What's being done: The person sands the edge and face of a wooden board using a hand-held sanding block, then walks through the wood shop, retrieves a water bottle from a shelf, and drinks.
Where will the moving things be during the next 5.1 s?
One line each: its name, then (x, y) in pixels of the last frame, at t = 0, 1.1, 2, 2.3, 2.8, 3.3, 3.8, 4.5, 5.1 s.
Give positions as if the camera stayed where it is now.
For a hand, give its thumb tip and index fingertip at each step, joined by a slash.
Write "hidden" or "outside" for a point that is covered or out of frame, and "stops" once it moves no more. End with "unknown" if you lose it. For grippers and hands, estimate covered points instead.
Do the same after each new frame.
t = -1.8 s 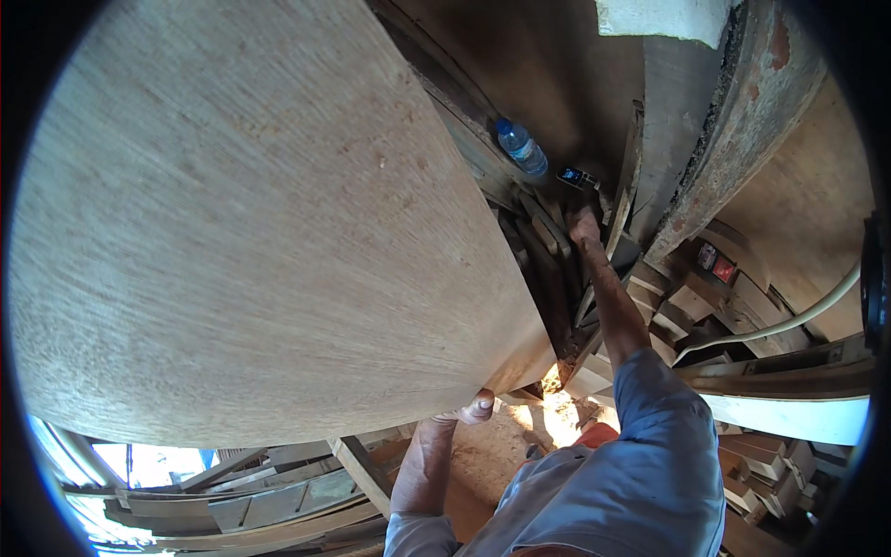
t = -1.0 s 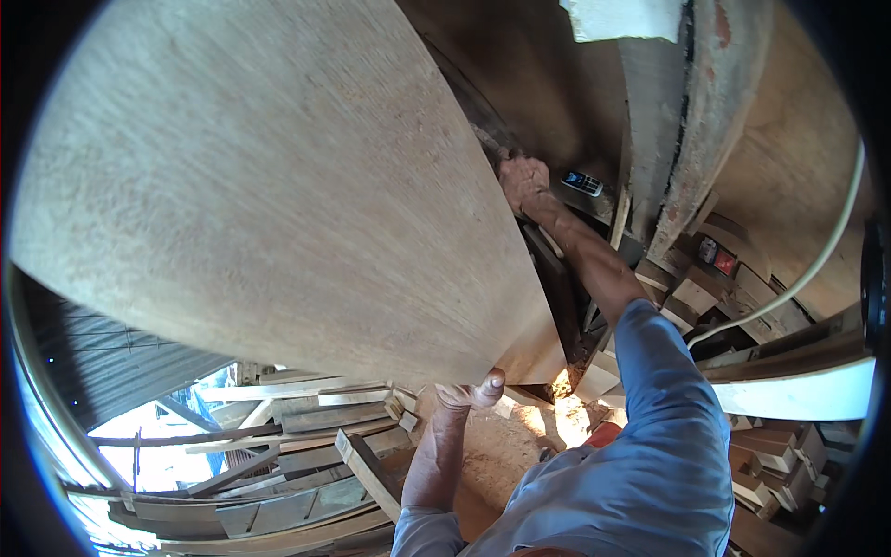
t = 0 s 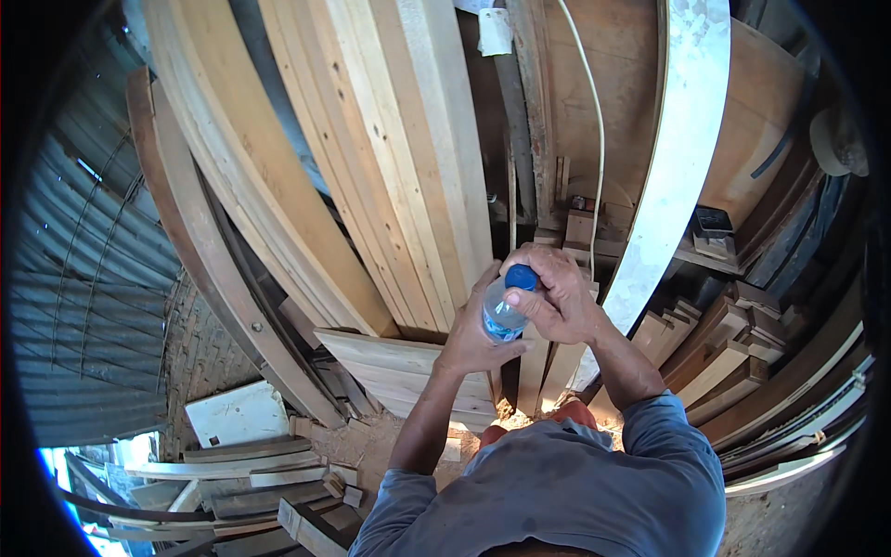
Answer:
clear plastic water bottle: (505, 309) (402, 394) (393, 400) (396, 394) (392, 429) (301, 441) (244, 519) (245, 549) (244, 545)
blue bottle cap: (521, 278) (395, 401) (387, 417) (390, 396) (370, 435) (400, 379) (446, 358) (449, 350) (457, 354)
left hand: (525, 338)/(488, 269) (405, 419)/(367, 388) (395, 422)/(355, 397) (383, 427)/(346, 404) (394, 490)/(374, 447) (309, 485)/(253, 449) (208, 538)/(159, 544) outside outside
right hand: (508, 298)/(513, 275) (375, 429)/(379, 408) (362, 439)/(372, 410) (347, 441)/(362, 420) (355, 476)/(325, 476) (387, 417)/(368, 404) (433, 391)/(428, 378) (439, 381)/(435, 372) (446, 384)/(443, 377)

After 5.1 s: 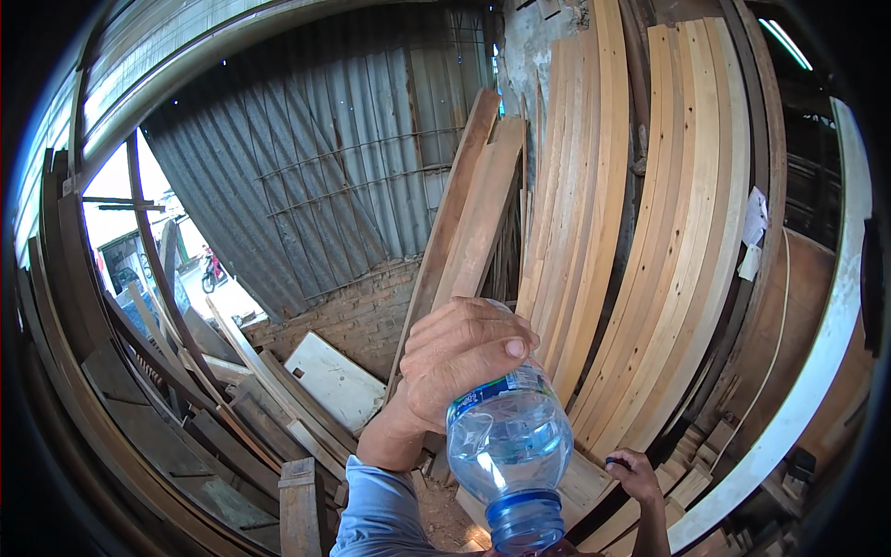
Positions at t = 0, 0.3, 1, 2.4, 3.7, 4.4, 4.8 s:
clear plastic water bottle: (507, 429) (506, 424) (539, 452) (614, 492) (664, 363) (650, 351) (648, 353)
blue bottle cap: (615, 461) (613, 457) (609, 401) (680, 446) hidden (659, 328) (658, 329)
left hand: (538, 383)/(527, 346) (535, 380)/(524, 344) (548, 483)/(547, 450) (606, 516)/(608, 485) (670, 386)/(651, 348) (667, 400)/(654, 387) (665, 403)/(653, 389)
right hand: (610, 467)/(610, 463) (608, 465)/(608, 460) (602, 448)/(598, 424) (630, 481)/(639, 479) (657, 350)/(656, 349) (642, 368)/(649, 368) (630, 385)/(632, 390)

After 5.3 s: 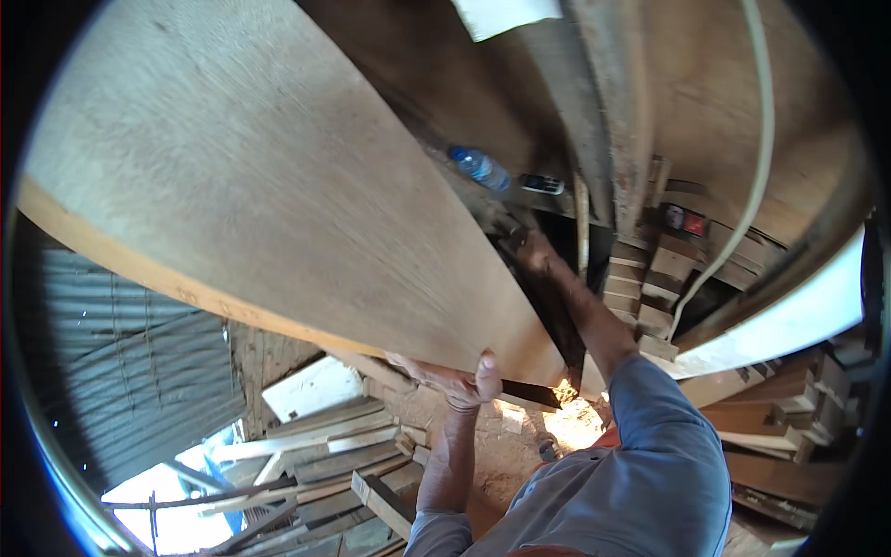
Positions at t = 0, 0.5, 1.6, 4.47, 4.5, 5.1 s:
left hand: (494, 355)/(407, 335) (501, 320)/(409, 309) (513, 270)/(438, 261) unknown
right hand: (516, 237)/(518, 240) (612, 393)/(615, 392) (581, 508)/(580, 505) outside stops

